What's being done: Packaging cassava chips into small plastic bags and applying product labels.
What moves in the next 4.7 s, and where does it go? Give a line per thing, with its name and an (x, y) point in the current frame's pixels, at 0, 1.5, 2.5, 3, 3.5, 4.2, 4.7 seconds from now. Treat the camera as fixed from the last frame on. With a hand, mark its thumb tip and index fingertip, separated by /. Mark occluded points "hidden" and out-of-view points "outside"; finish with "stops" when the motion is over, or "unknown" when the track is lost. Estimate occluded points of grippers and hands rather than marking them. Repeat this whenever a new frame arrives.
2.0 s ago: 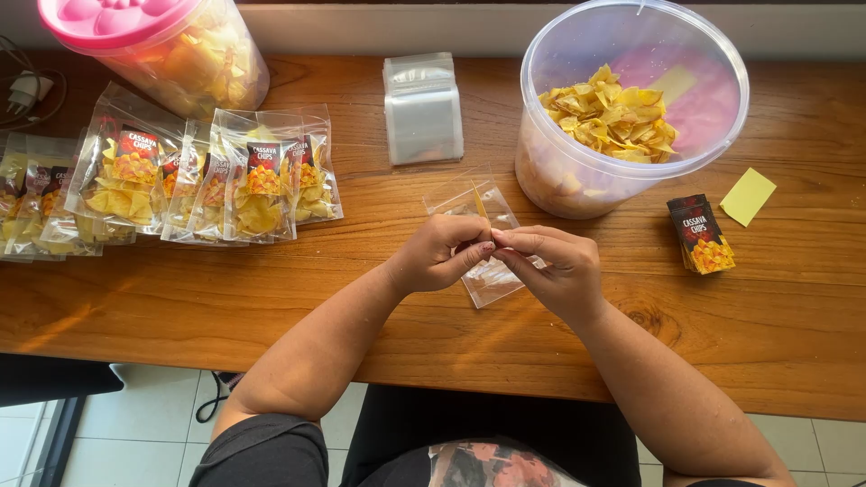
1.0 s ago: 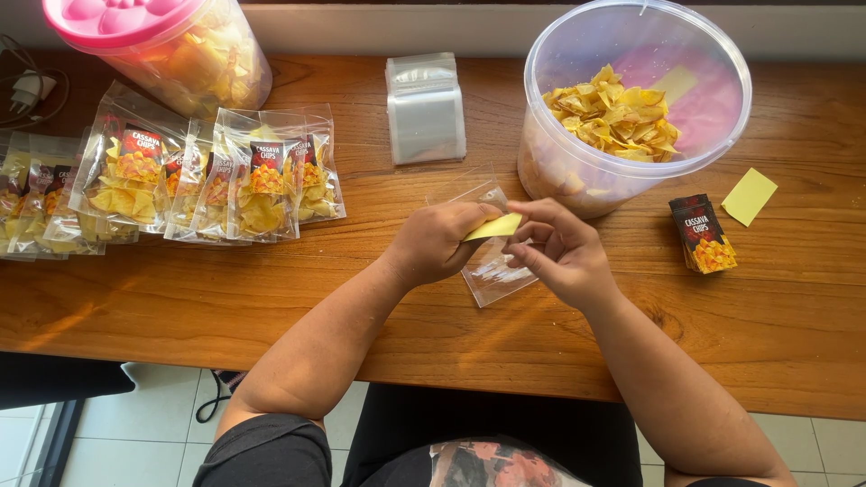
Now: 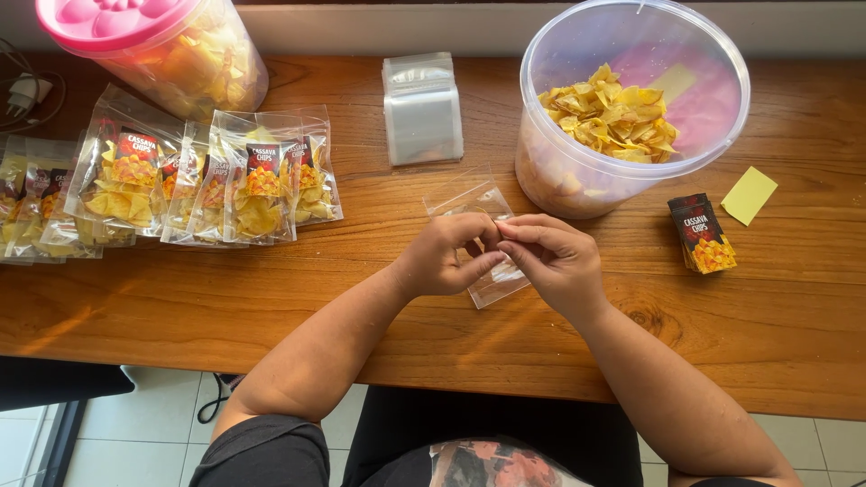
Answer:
cassava chips label sticker: (497, 235) (492, 250) stops

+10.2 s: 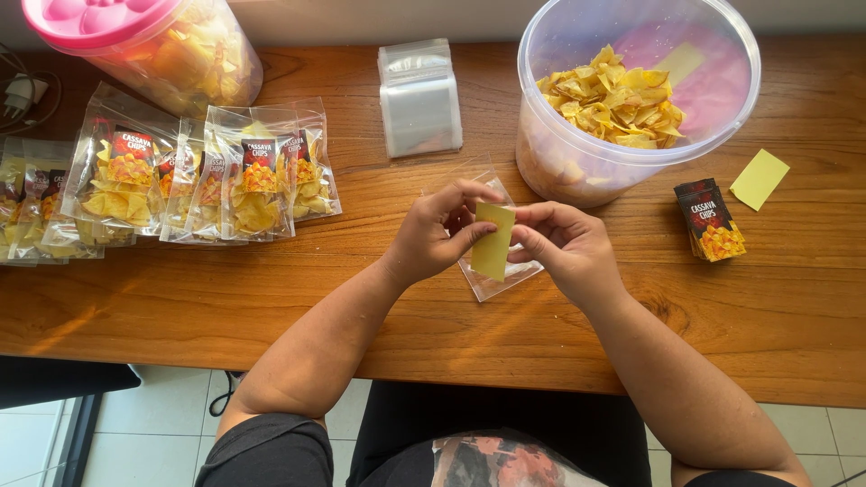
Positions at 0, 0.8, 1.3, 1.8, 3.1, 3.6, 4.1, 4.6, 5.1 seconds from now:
cassava chips label sticker: (492, 241) (490, 206) (501, 231) stops
yellow label backing paper: (492, 241) (492, 208) (502, 228) hidden hidden hidden hidden hidden hidden
left hand: (497, 222)/(499, 192) (499, 236)/(488, 249) (495, 236)/(489, 263) (497, 243)/(492, 269) (495, 249)/(490, 272) stops
right hand: (512, 230)/(509, 214) (497, 246)/(497, 229) (490, 252)/(487, 222) (490, 263)/(494, 243) (495, 266)/(500, 247) stops

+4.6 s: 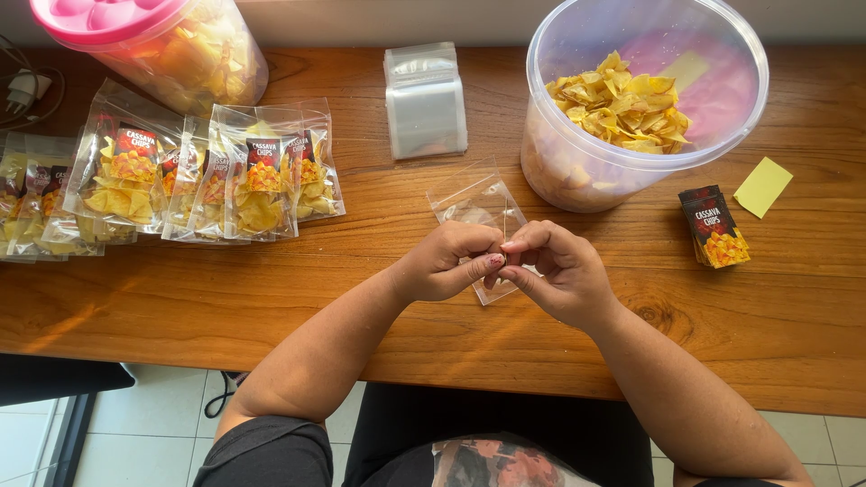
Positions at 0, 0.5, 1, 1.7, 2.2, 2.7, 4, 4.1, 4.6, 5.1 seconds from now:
cassava chips label sticker: (505, 241) (505, 241) (505, 239) (512, 229) (497, 229) (534, 215) (502, 212) (484, 228) (482, 223) (483, 218)
yellow label backing paper: hidden hidden hidden (512, 226) (489, 215) (523, 199) (444, 134) (470, 150) (520, 186) (506, 180)
left hand: (502, 256)/(493, 281) (502, 255)/(492, 280) (502, 251)/(495, 275) (497, 246)/(492, 263) (498, 245)/(491, 259) (421, 178)/(428, 205) (417, 156)/(412, 150) (443, 170)/(429, 154) (476, 212)/(491, 229) (494, 224)/(494, 228)
right hand: (502, 270)/(505, 252) (503, 271)/(505, 253) (500, 270)/(505, 251) (502, 256)/(507, 246) (510, 241)/(514, 230) (557, 206)/(552, 212) (525, 232)/(525, 215) (511, 255)/(522, 203) (517, 234)/(529, 208) (519, 245)/(525, 204)

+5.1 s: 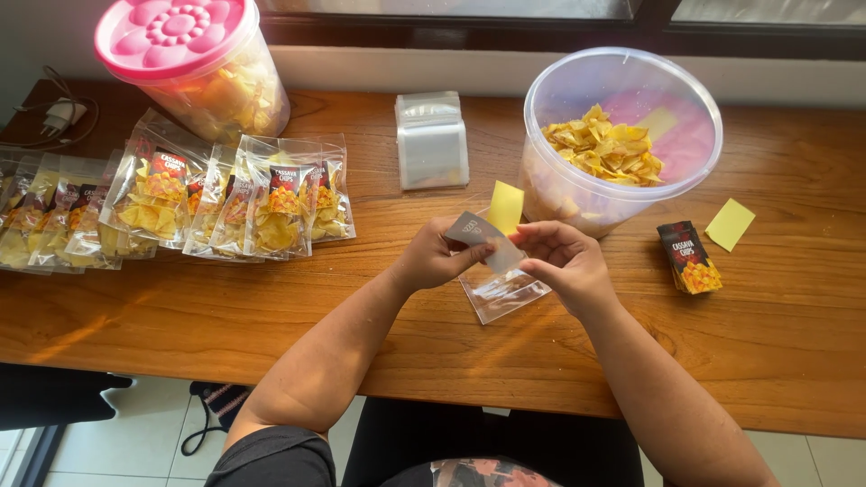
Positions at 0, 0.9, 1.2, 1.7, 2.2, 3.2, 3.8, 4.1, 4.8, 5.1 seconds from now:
cassava chips label sticker: (484, 242) (494, 259) (486, 237) (467, 217) (460, 214) (481, 217) (489, 233) (485, 229) (492, 239) (496, 241)
yellow label backing paper: (505, 210) (776, 170) (714, 210) (705, 205) stops
left hand: (495, 248)/(495, 251) (505, 271)/(501, 224) (499, 255)/(483, 199) (479, 224)/(436, 208) (474, 219)/(424, 198) (484, 226)/(464, 214) (486, 237)/(493, 204) (488, 239)/(470, 179) (503, 254)/(473, 218) (506, 255)/(477, 219)
right hand: (517, 267)/(522, 231) (787, 190)/(816, 186) (724, 207)/(744, 201) (510, 289)/(561, 285) (494, 265)/(537, 205) (511, 248)/(544, 269) (520, 240)/(531, 270) (523, 238)/(535, 272) (525, 244)/(538, 276) (506, 272)/(531, 281)

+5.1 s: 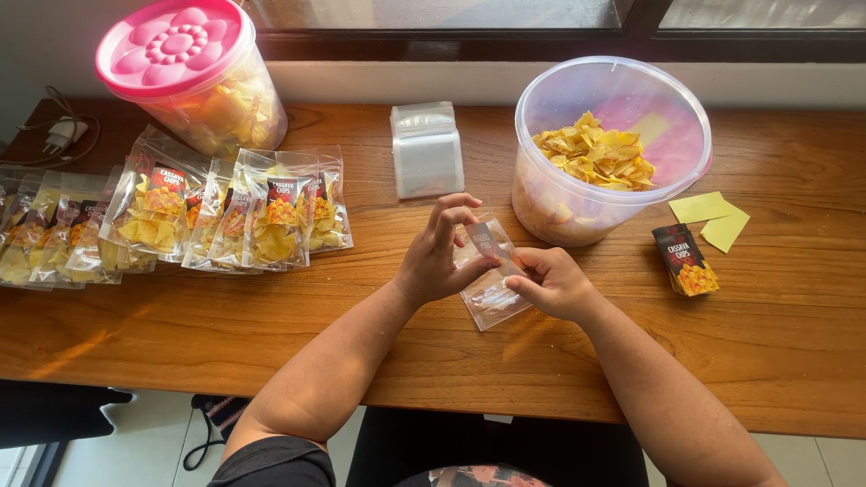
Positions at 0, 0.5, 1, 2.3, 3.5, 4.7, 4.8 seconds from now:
cassava chips label sticker: (491, 248) (489, 243) (490, 253) (506, 235) (483, 249) stops
left hand: (502, 262)/(472, 226) (499, 259)/(467, 222) (502, 266)/(469, 226) (479, 286)/(479, 246) (468, 270)/(469, 223) (470, 271)/(471, 234) (469, 271)/(472, 234)
right hand: (503, 278)/(528, 286) (514, 255)/(516, 255) (525, 274)/(525, 270) (525, 246)/(529, 238) (500, 267)/(501, 265) stops

